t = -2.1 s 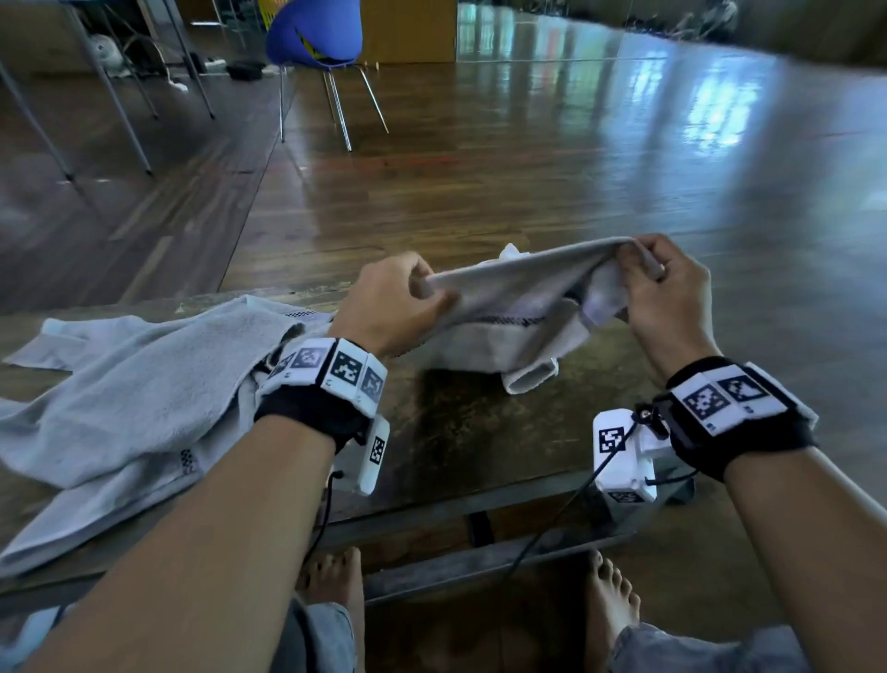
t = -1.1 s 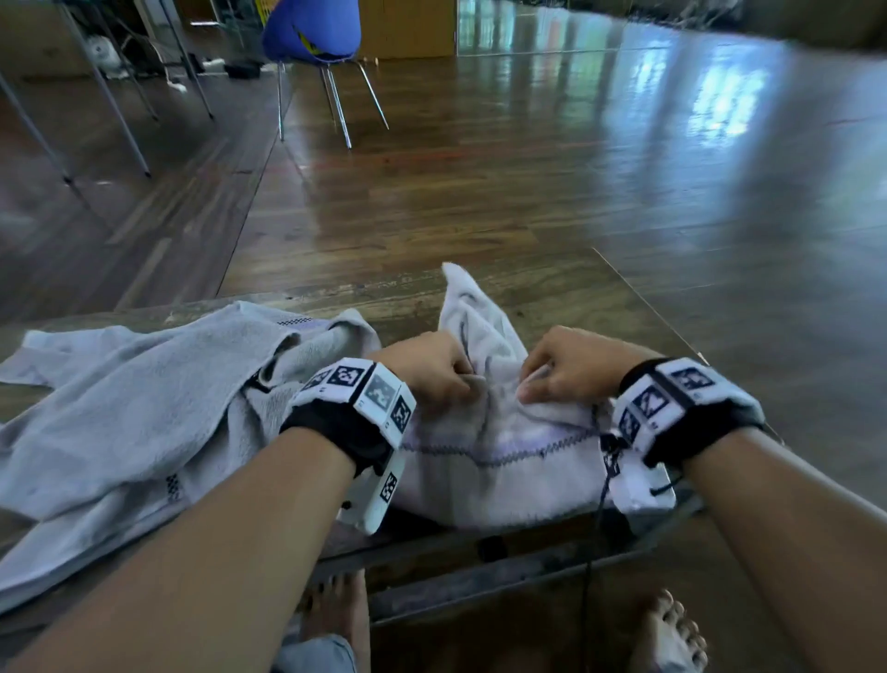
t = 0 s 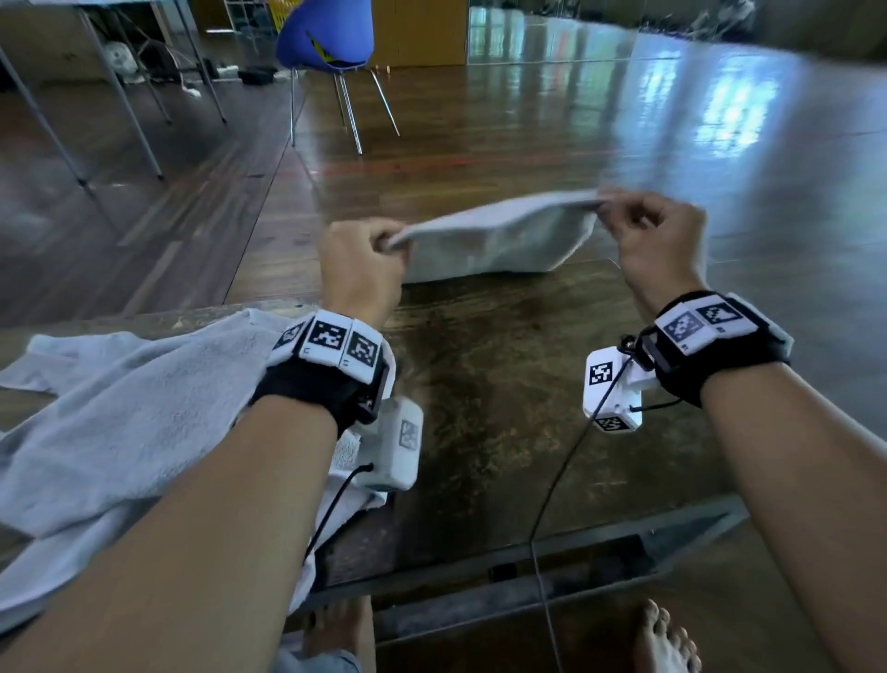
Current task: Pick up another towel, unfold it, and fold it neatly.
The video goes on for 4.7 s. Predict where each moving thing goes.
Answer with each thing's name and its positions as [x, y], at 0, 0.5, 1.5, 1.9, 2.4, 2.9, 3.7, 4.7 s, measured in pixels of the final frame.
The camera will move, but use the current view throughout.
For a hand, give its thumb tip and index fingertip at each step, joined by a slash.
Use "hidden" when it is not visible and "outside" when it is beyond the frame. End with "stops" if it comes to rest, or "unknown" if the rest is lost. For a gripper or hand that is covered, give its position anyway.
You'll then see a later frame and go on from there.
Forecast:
light grey towel with checkered stripe: [496, 239] [513, 305] [531, 421] [536, 408] [539, 409] [539, 408] [535, 411] [554, 402]
left hand: [403, 242]/[419, 231] [397, 336]/[414, 329] [508, 415]/[501, 407] [493, 420]/[485, 394] [496, 419]/[483, 390] [498, 418]/[483, 391] [451, 590]/[490, 557] [413, 338]/[409, 381]
right hand: [599, 204]/[600, 194] [652, 323]/[638, 313] [585, 392]/[576, 385] [558, 332]/[547, 329] [574, 285]/[586, 273] [576, 279]/[575, 269] [700, 539]/[707, 534] [777, 482]/[728, 432]

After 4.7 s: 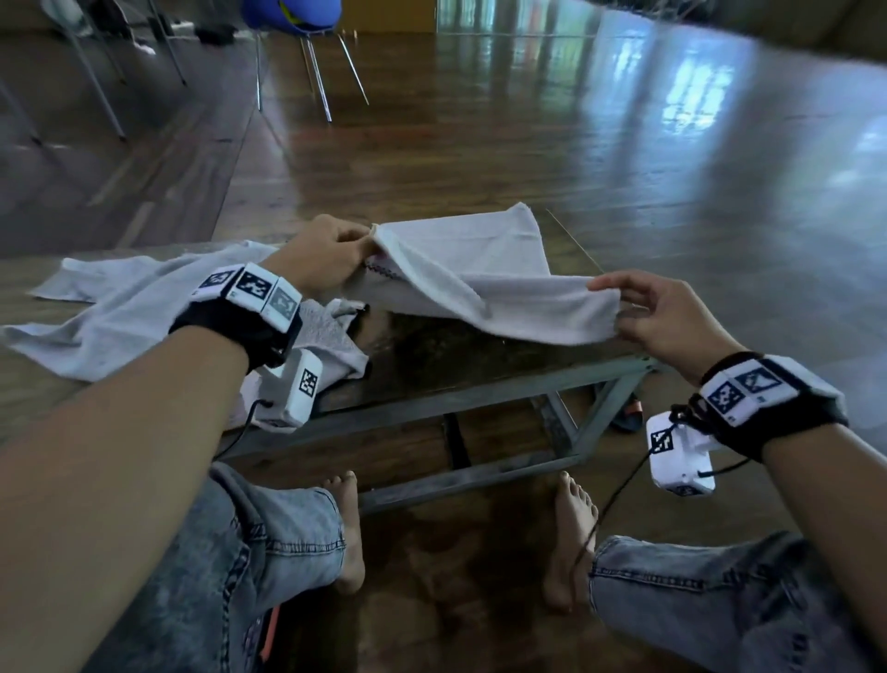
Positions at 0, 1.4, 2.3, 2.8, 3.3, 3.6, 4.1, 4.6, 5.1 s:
light grey towel with checkered stripe: [478, 278] [471, 329] [481, 345] [478, 345] [476, 345] [477, 352] [476, 346] [492, 176] [474, 298]
left hand: [384, 234]/[381, 263] [394, 244]/[388, 255] [395, 268]/[394, 269] [406, 273]/[402, 276] [379, 273]/[383, 271] [383, 286]/[384, 294] [376, 272]/[381, 264] [364, 89]/[370, 88] [362, 315]/[370, 314]
right hand: [616, 327]/[587, 296] [570, 267]/[580, 279] [564, 278]/[563, 282] [558, 274]/[563, 275] [566, 277]/[571, 278] [561, 284]/[558, 294] [564, 282]/[558, 276] [630, 75]/[626, 77] [582, 331]/[585, 331]

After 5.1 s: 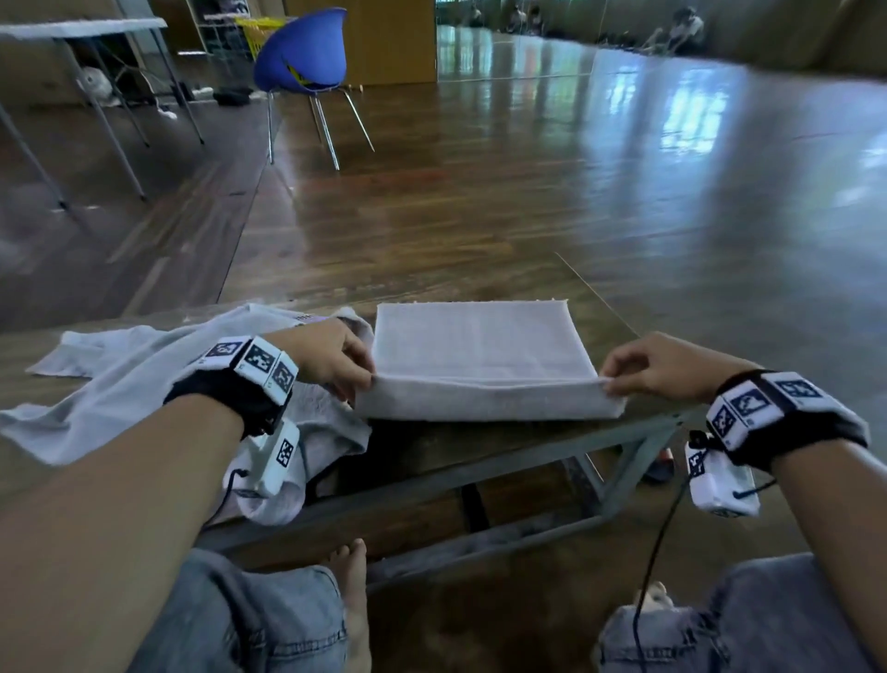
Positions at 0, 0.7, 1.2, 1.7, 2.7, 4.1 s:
light grey towel with checkered stripe: [482, 361] [496, 368] [496, 385] [496, 337] [506, 345] [506, 387]
left hand: [363, 383]/[371, 384] [399, 353]/[401, 359] [390, 343]/[393, 351] [391, 295]/[399, 291] [393, 342]/[376, 345] [481, 429]/[479, 360]
right hand: [603, 392]/[606, 393] [570, 342]/[575, 347] [579, 332]/[583, 334] [594, 289]/[592, 285] [616, 336]/[628, 350] [494, 420]/[490, 369]

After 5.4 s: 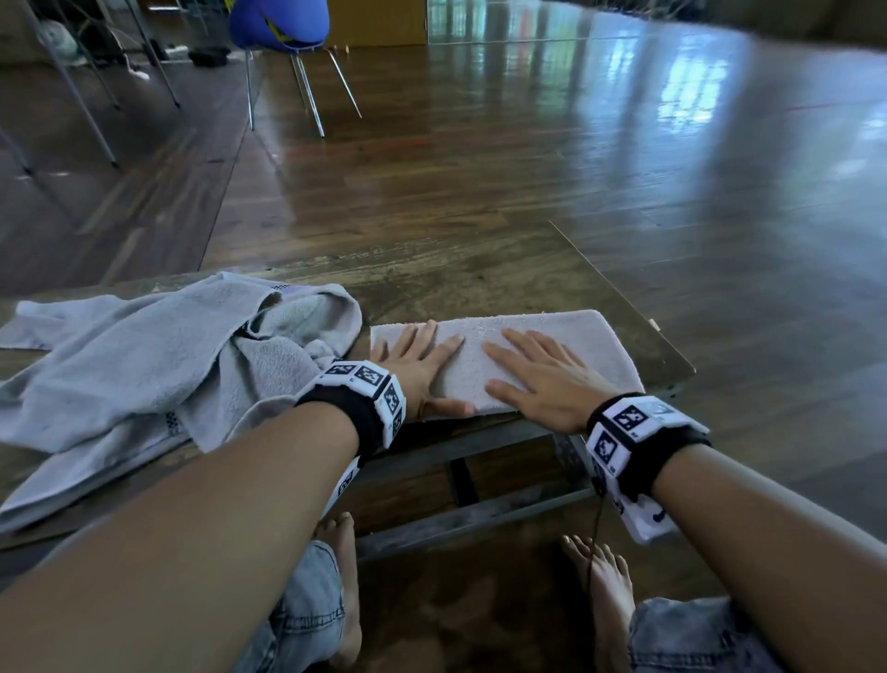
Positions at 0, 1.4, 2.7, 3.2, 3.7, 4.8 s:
light grey towel with checkered stripe: [502, 361] [486, 349] [512, 363] [507, 356] [494, 348] [495, 343]
left hand: [474, 413]/[462, 336] [425, 390]/[456, 367] [482, 333]/[455, 345] [463, 335]/[459, 323] [504, 349]/[492, 331] [559, 355]/[556, 354]
right hand: [489, 383]/[486, 339] [552, 427]/[516, 369] [565, 340]/[575, 348] [558, 340]/[576, 326] [550, 361]/[560, 375] [576, 359]/[563, 382]

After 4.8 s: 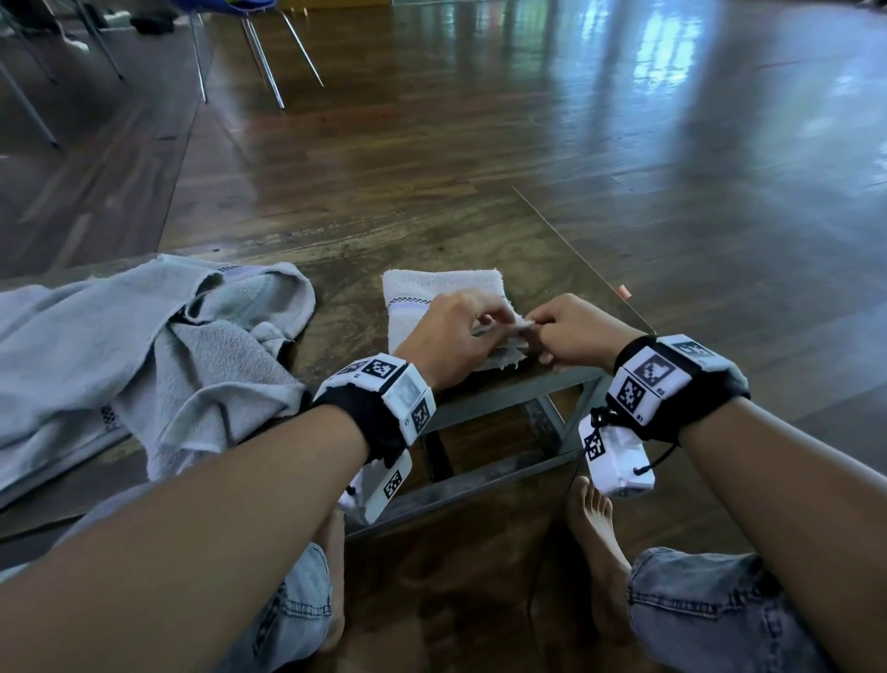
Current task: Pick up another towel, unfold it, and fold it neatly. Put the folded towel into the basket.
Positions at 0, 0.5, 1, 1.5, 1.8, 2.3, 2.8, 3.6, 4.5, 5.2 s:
light grey towel with checkered stripe: [450, 316] [458, 322] [465, 338] [466, 343] [468, 342] [466, 335] [440, 307] [193, 157] outside outside
left hand: [514, 324]/[511, 324] [454, 322]/[449, 299] [472, 354]/[463, 296] [459, 339]/[441, 298] [459, 329]/[423, 290] [442, 303]/[424, 295] [428, 272]/[412, 260] [65, 101]/[59, 71] outside outside
right hand: [534, 328]/[521, 353] [519, 344]/[528, 316] [453, 327]/[461, 293] [492, 330]/[505, 295] [498, 331]/[509, 293] [500, 315]/[535, 270] [461, 283]/[465, 297] [286, 110]/[269, 104] outside outside

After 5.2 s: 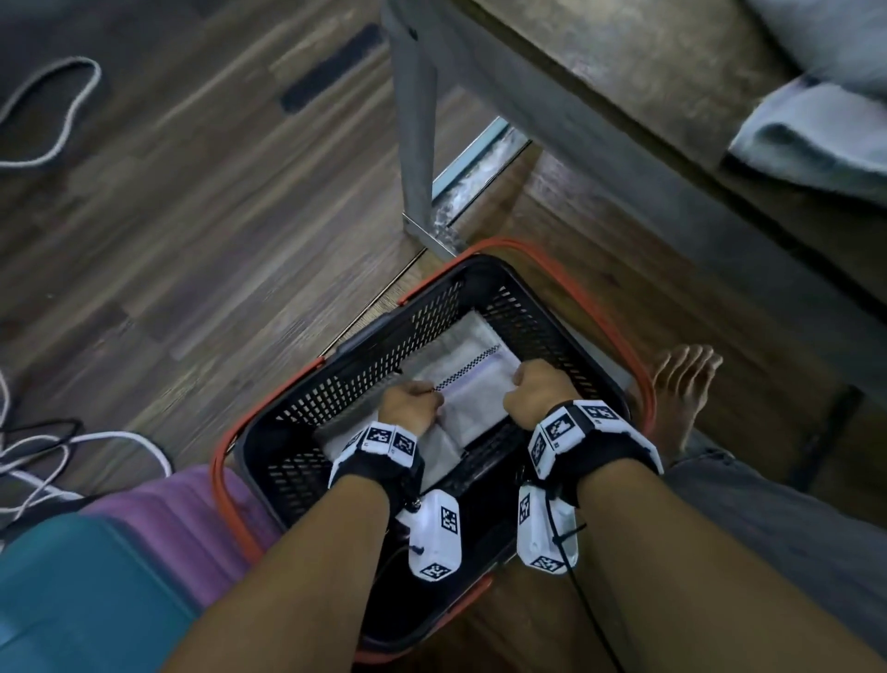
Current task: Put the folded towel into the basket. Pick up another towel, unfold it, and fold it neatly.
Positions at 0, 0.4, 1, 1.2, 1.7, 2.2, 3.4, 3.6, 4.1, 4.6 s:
light grey towel with checkered stripe: [825, 97] [825, 97] [825, 97] [825, 97] outside outside hidden hidden hidden hidden
left hand: [438, 403]/[437, 392] [430, 410]/[434, 397] outside outside unknown
right hand: [513, 396]/[519, 382] [514, 384]/[503, 392] unknown

